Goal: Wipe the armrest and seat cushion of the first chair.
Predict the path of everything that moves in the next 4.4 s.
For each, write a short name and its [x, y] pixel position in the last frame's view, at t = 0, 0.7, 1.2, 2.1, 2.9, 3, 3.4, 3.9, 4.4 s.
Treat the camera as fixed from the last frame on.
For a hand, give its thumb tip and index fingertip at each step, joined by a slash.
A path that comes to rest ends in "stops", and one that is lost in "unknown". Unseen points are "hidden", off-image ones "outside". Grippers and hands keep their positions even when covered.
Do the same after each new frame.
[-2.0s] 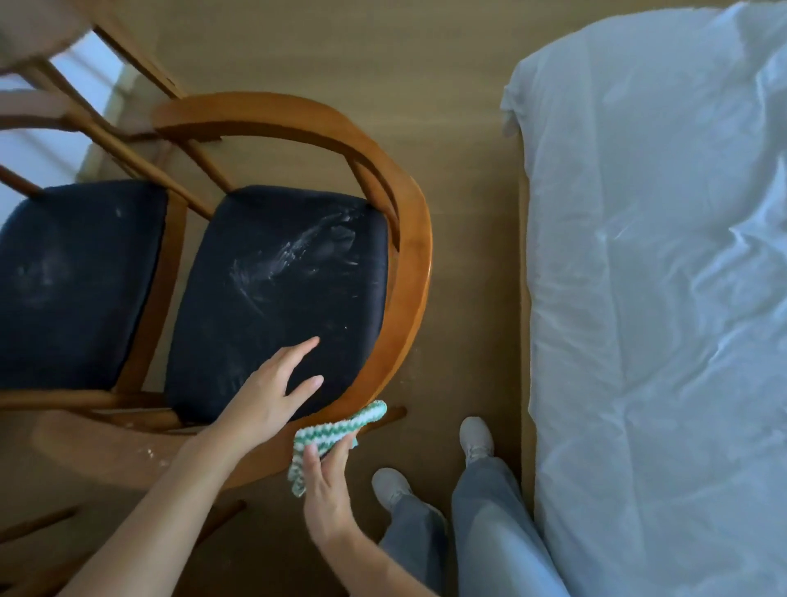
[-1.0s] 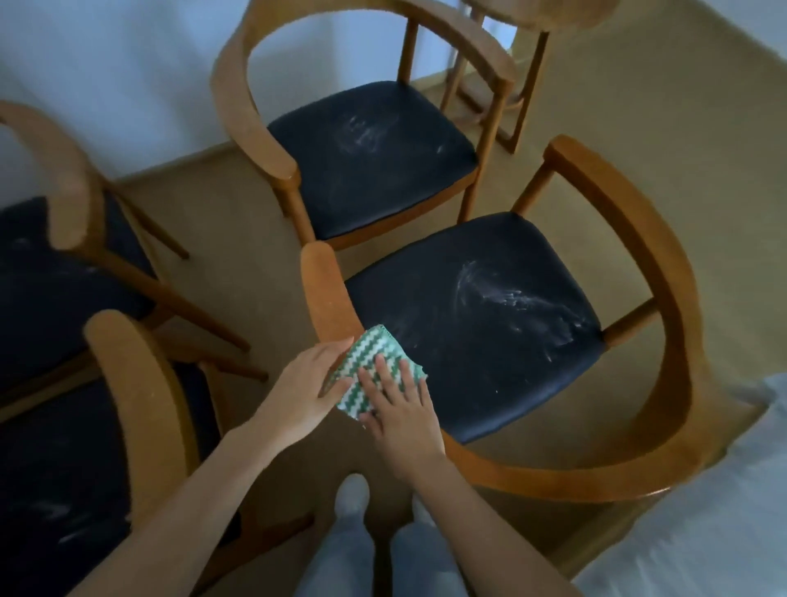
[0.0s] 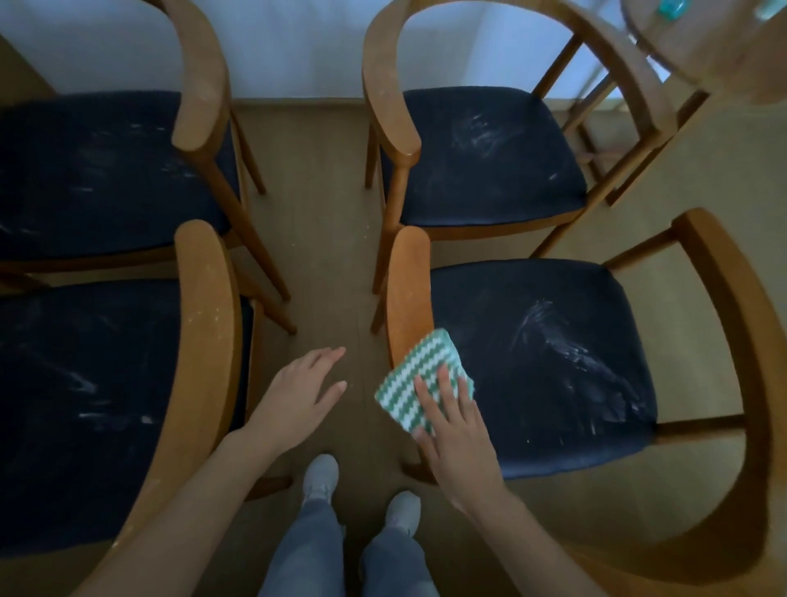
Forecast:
green and white striped cloth: [424, 382] [399, 273] [403, 271] [500, 521] [502, 520] [497, 516] [442, 427] [438, 415] [447, 424]
left hand: [346, 376]/[345, 338] [330, 322]/[334, 289] [335, 328]/[341, 296] [409, 366]/[415, 327] [407, 415]/[421, 375] [422, 417]/[430, 380] [421, 402]/[412, 357] [408, 388]/[401, 339] [392, 345]/[385, 301]
right hand: [412, 421]/[419, 377] [388, 295]/[399, 259] [396, 289]/[408, 252] [494, 560]/[492, 506] [500, 529]/[506, 482] [493, 518]/[498, 473] [440, 435]/[450, 393] [440, 413]/[443, 373] [446, 431]/[450, 386]

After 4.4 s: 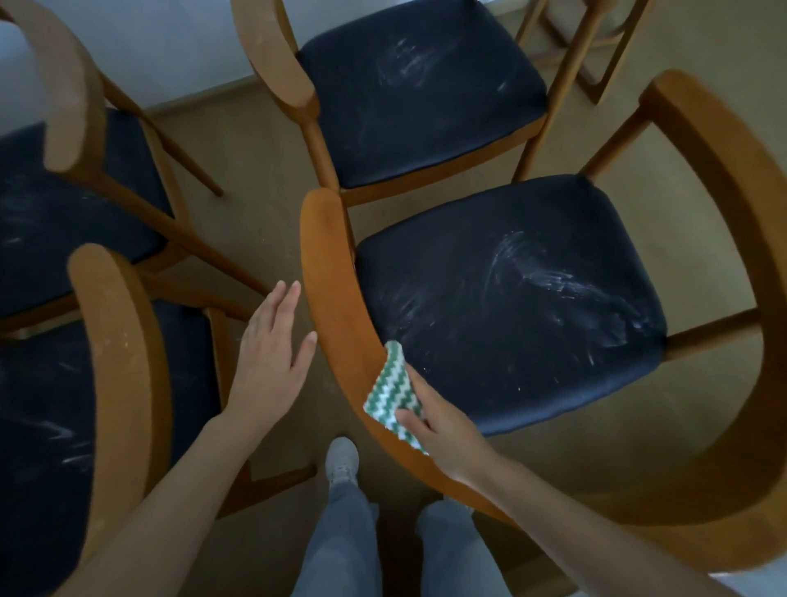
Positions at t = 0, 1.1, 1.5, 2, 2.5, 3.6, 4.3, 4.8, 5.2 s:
green and white striped cloth: [396, 398] [326, 219] [306, 206] [341, 209] [333, 238] [329, 231] [387, 411] [356, 342] [481, 490]
left hand: [312, 327]/[294, 280] [279, 275]/[269, 234] [278, 203]/[279, 175] [337, 189]/[330, 187] [333, 236]/[309, 217] [329, 232]/[311, 224] [388, 407]/[352, 386] [356, 347]/[333, 337] [485, 489]/[462, 470]
right hand: [394, 406]/[396, 355] [314, 215]/[339, 183] [297, 229]/[296, 177] [360, 237]/[379, 192] [343, 253]/[354, 205] [399, 294]/[399, 239] [384, 363]/[377, 307] [389, 343]/[388, 288] [444, 390]/[445, 329]

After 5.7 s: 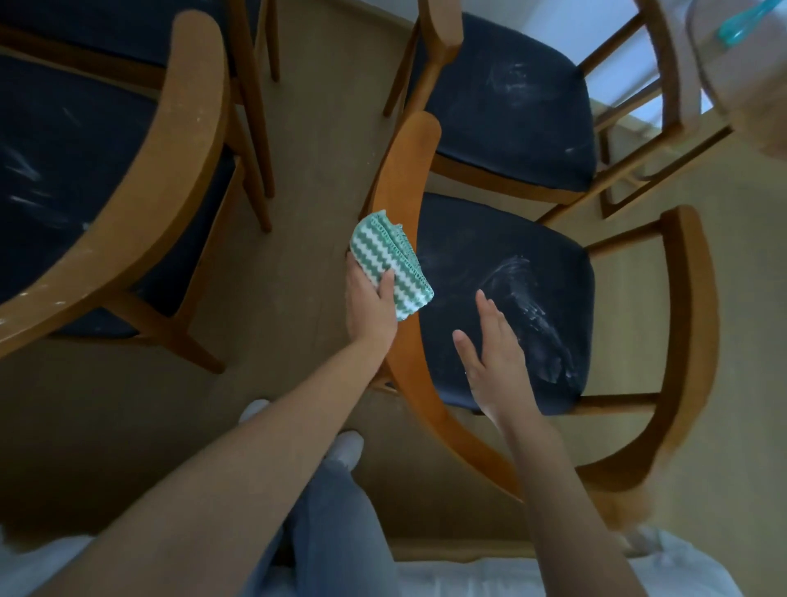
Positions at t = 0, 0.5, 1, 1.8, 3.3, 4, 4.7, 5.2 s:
green and white striped cloth: [390, 263] [449, 418] [397, 296] [404, 242] [437, 241] [446, 162] [421, 215] [408, 322]
left hand: [387, 266]/[362, 254] [456, 424]/[424, 412] [402, 298]/[348, 266] [400, 235]/[382, 185] [419, 205]/[401, 167] [417, 206]/[401, 165] [424, 216]/[417, 173] [418, 281]/[416, 244]
right hand: [456, 328]/[480, 287] [486, 359]/[510, 320] [473, 361]/[496, 322] [422, 245]/[439, 220] [405, 274]/[415, 238] [445, 167]/[441, 157] [399, 233]/[394, 204] [386, 360]/[370, 333]

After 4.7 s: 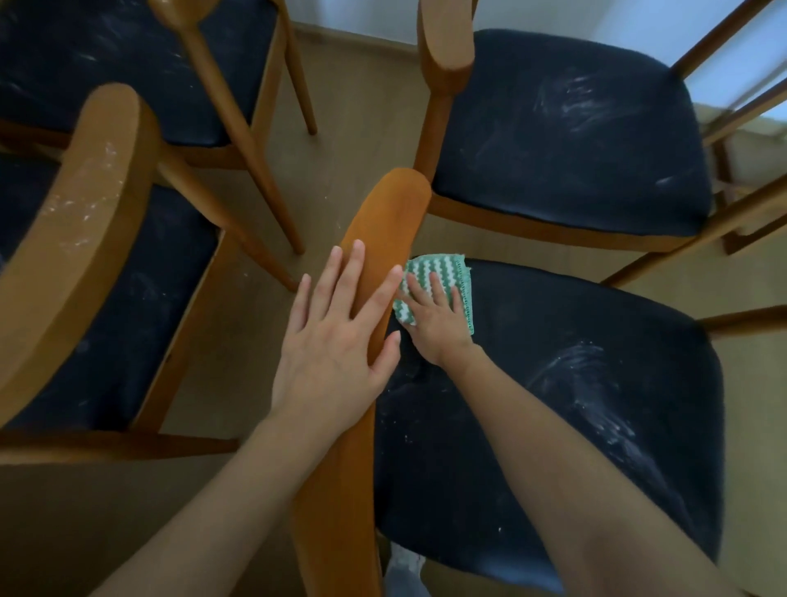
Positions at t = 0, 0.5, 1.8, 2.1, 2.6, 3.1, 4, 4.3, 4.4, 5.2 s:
green and white striped cloth: [434, 291] [409, 448] [473, 246] [475, 269] [430, 488] [479, 572] [523, 264] [526, 272] [521, 274] outside
left hand: [395, 326]/[387, 259] [383, 435]/[385, 369] [394, 339]/[400, 272] [392, 341]/[400, 273] [395, 333]/[406, 273] [394, 335]/[404, 284] [398, 338]/[398, 284] [399, 339]/[398, 283] [398, 340]/[398, 286] [403, 441]/[393, 387]
right hand: [404, 315]/[398, 277] [371, 509]/[355, 463] [465, 251]/[474, 243] [461, 281]/[451, 245] [435, 534]/[400, 491] outside/[451, 592] [512, 260]/[518, 245] [512, 269]/[511, 247] [510, 284]/[503, 249] outside

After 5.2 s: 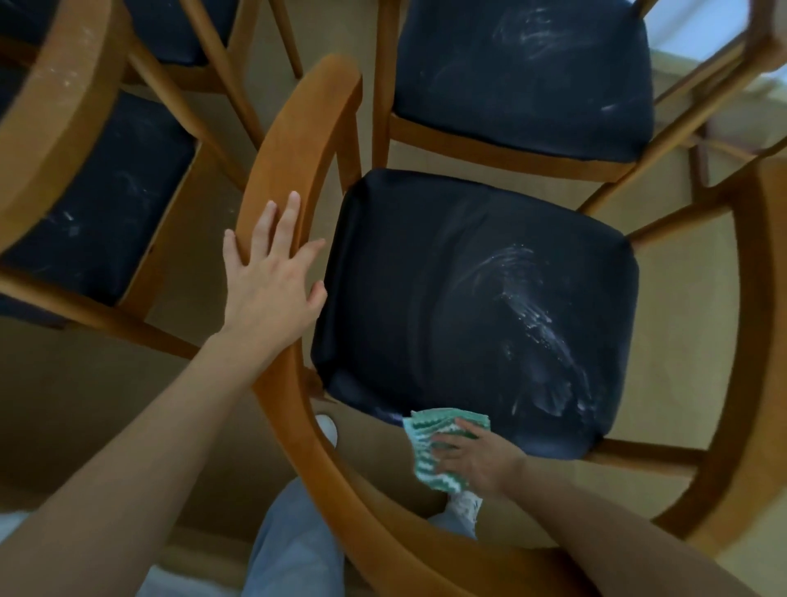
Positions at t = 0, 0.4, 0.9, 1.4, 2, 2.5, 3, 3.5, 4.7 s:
green and white striped cloth: [444, 447] [453, 324] [499, 161] [468, 206] [414, 432] [477, 367] [537, 154] [479, 229] [455, 220]
left hand: [327, 275]/[322, 237] [332, 241]/[326, 187] [330, 222]/[319, 169] [329, 223]/[321, 173] [331, 215]/[326, 160] [333, 216]/[328, 159] [327, 224]/[319, 173] [328, 220]/[321, 168] [331, 244]/[330, 190]
right hand: [451, 477]/[419, 451] [475, 301]/[458, 312] [497, 165]/[506, 159] [457, 235]/[459, 199] [430, 465]/[398, 430] [492, 345]/[475, 363] [537, 170]/[543, 159] [462, 254]/[466, 220] [461, 212]/[446, 219]

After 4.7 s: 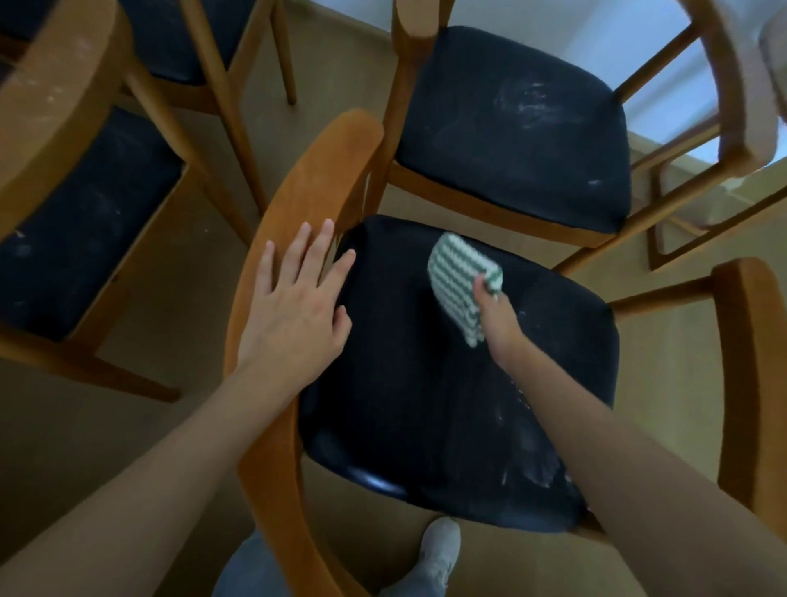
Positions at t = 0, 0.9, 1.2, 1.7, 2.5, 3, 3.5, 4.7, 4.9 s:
green and white striped cloth: [462, 284] [355, 418] [439, 500] [540, 376] [490, 299] [471, 531] [535, 258] [457, 506] [476, 515]
left hand: [340, 306]/[344, 249] [336, 306]/[342, 246] [347, 317]/[355, 261] [446, 360]/[459, 310] [430, 337]/[425, 290] [452, 356]/[444, 303] [421, 333]/[408, 283] [419, 382]/[406, 329] [446, 402]/[434, 348]
right hand: [470, 278]/[452, 281] [363, 464]/[328, 436] [452, 544]/[419, 521] [566, 355]/[541, 363] [471, 325]/[474, 289] [488, 577]/[459, 553] [551, 250]/[532, 247] [460, 554]/[431, 520] [467, 536]/[457, 513]

